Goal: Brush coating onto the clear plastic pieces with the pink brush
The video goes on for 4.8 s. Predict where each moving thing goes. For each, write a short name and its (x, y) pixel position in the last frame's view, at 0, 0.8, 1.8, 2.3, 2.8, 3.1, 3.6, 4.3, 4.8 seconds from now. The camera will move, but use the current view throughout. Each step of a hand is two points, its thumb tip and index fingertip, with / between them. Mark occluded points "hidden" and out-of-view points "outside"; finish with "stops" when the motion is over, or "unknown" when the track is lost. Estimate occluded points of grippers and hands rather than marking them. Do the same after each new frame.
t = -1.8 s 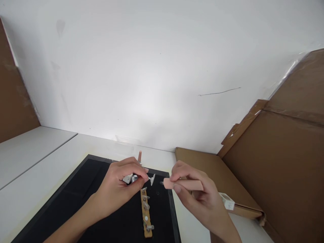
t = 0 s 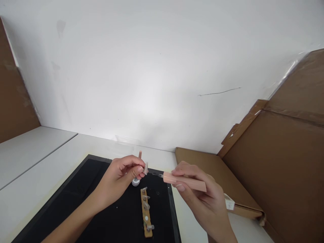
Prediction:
pink-handled polish brush: (181, 182) (178, 185) (177, 186) (177, 186) (177, 186) (177, 186) (179, 184) (176, 184) (175, 189)
right hand: (174, 177)/(172, 176) (169, 184)/(166, 181) (169, 185)/(167, 182) (169, 186)/(166, 183) (169, 186)/(166, 182) (168, 185)/(165, 182) (170, 181)/(168, 180) (167, 183)/(164, 179) (166, 187)/(163, 185)

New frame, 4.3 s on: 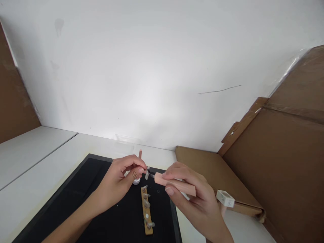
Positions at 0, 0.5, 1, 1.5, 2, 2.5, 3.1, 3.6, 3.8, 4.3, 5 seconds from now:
pink-handled polish brush: (173, 184) (172, 188) (177, 184) (172, 184) (169, 189) (168, 190) (175, 178) (171, 180) (171, 181) (169, 181) (179, 183)
clear plastic nail tip on a small holder: (146, 173) (146, 171) (146, 171) (147, 171) (146, 169) (147, 168) (148, 169) (149, 168) (148, 167) (145, 164) (145, 167)
left hand: (144, 166)/(145, 173) (144, 165)/(145, 172) (143, 164)/(144, 172) (143, 164)/(145, 171) (142, 161)/(144, 169) (143, 160)/(144, 167) (143, 166)/(145, 169) (145, 169)/(146, 168) (145, 167)/(149, 167) (143, 163)/(147, 166) (144, 168)/(146, 170)
right hand: (165, 182)/(162, 179) (164, 186)/(160, 184) (168, 183)/(165, 180) (166, 182)/(160, 179) (160, 189)/(155, 185) (159, 192)/(153, 189) (169, 177)/(162, 173) (166, 180)/(158, 177) (165, 180)/(156, 176) (166, 181)/(155, 178) (173, 180)/(166, 182)

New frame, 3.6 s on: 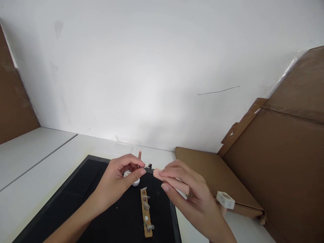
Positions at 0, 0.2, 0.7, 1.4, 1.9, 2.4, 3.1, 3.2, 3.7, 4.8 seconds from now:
pink-handled polish brush: (170, 180) (170, 181) (168, 181) (178, 184) (175, 185) (176, 187) (171, 180) (171, 178) (174, 187) (172, 185)
clear plastic nail tip on a small holder: (148, 168) (147, 167) (144, 165) (144, 168) (146, 171) (149, 174) (149, 176) (149, 177) (148, 175) (150, 177)
left hand: (144, 170)/(145, 168) (144, 168)/(148, 168) (142, 164)/(146, 166) (143, 168)/(145, 170) (143, 170)/(146, 174) (145, 172)/(150, 176) (146, 174)/(152, 178) (146, 174)/(152, 178) (145, 172)/(150, 175) (145, 176)/(150, 180)
right hand: (164, 180)/(156, 177) (164, 181)/(155, 176) (165, 182)/(154, 178) (172, 180)/(165, 182) (171, 184)/(160, 183) (170, 183)/(166, 185) (166, 180)/(161, 179) (167, 178)/(161, 176) (167, 184)/(162, 184) (164, 183)/(159, 184)

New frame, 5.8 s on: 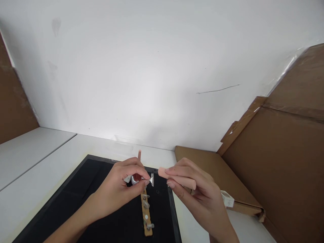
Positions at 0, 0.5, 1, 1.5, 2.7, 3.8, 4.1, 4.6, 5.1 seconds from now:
right hand: (169, 178)/(163, 172) (169, 178)/(164, 174) (170, 179)/(167, 180) (169, 178)/(167, 179) (169, 179)/(166, 179) (166, 181)/(162, 178) (165, 181)/(157, 175) stops

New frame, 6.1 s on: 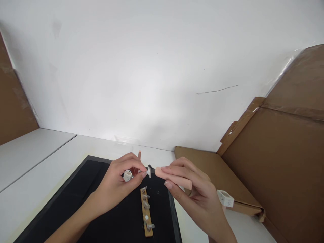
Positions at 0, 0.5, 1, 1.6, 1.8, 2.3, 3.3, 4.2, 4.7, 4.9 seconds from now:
pink-handled polish brush: (172, 178) (171, 181) (171, 182) (172, 180) (172, 179) (170, 183) (171, 185) (172, 182) (173, 185) (174, 187)
right hand: (167, 177)/(158, 170) (165, 181)/(155, 174) (165, 181)/(156, 174) (165, 180)/(157, 170) (166, 180)/(157, 170) (165, 185)/(154, 172) (165, 187)/(154, 179) (166, 183)/(156, 176) (166, 185)/(158, 182) (167, 186)/(159, 185)

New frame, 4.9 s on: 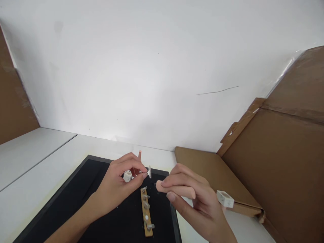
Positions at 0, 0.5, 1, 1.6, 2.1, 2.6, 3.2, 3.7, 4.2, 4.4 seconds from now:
pink-handled polish brush: (175, 189) (174, 183) (170, 190) (174, 187) (172, 183) (173, 182) (176, 187) (173, 182) (178, 181) (177, 189)
right hand: (167, 189)/(159, 188) (168, 181)/(160, 176) (163, 191)/(154, 184) (166, 188)/(160, 183) (164, 181)/(159, 176) (166, 178)/(162, 174) (167, 183)/(164, 179) (167, 178)/(160, 172) (173, 177)/(165, 173) (169, 187)/(164, 182)

